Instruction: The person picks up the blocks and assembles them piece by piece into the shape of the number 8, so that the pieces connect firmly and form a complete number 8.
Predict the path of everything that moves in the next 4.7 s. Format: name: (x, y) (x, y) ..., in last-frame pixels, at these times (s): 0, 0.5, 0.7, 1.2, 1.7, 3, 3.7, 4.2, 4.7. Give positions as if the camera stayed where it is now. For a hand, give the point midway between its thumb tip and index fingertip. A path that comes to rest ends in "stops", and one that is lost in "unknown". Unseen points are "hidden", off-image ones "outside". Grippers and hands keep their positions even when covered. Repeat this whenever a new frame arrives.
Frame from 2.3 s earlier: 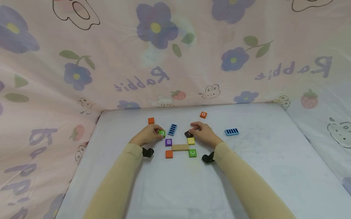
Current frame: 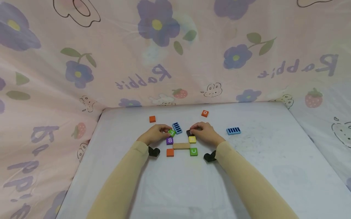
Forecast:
left hand: (173, 133) (173, 133) (172, 133) (172, 133) (171, 133) (177, 125) (175, 126) (178, 128) (178, 128)

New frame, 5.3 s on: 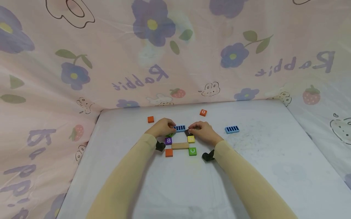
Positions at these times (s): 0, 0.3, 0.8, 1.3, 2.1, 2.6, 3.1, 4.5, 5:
plain orange square block: (151, 119) (151, 119) (151, 119) (151, 119) (151, 119) (151, 119) (151, 119) (151, 122) (152, 131)
left hand: (177, 130) (176, 130) (180, 129) (178, 129) (178, 129) (172, 126) (162, 131) (152, 124) (155, 133)

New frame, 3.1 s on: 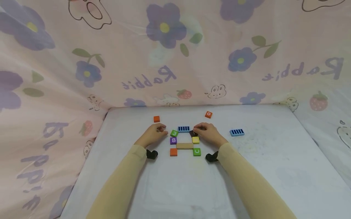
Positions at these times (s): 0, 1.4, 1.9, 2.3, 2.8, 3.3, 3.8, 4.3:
plain orange square block: (156, 119) (157, 122) (158, 130) (170, 154) (171, 165) (174, 162) stops
left hand: (168, 130) (158, 123) (160, 132) (171, 157) (172, 170) (173, 166) stops

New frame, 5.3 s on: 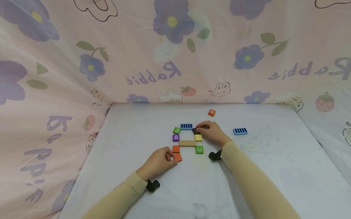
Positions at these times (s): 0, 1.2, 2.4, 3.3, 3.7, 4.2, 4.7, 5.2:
orange number 0 block: (212, 113) (212, 113) (212, 112) (211, 112) (210, 117) (206, 142) (202, 161) (201, 158)
right hand: (198, 129) (198, 129) (214, 114) (216, 113) (215, 119) (209, 144) (206, 162) (206, 161)

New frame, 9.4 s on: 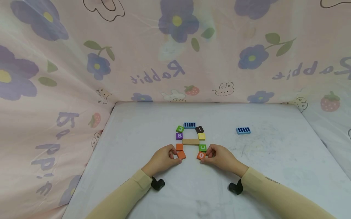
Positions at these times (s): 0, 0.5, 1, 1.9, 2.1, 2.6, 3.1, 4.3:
blue striped rectangular block: (243, 130) (243, 130) (243, 130) (244, 131) (244, 131) (243, 133) (234, 132) (192, 160)

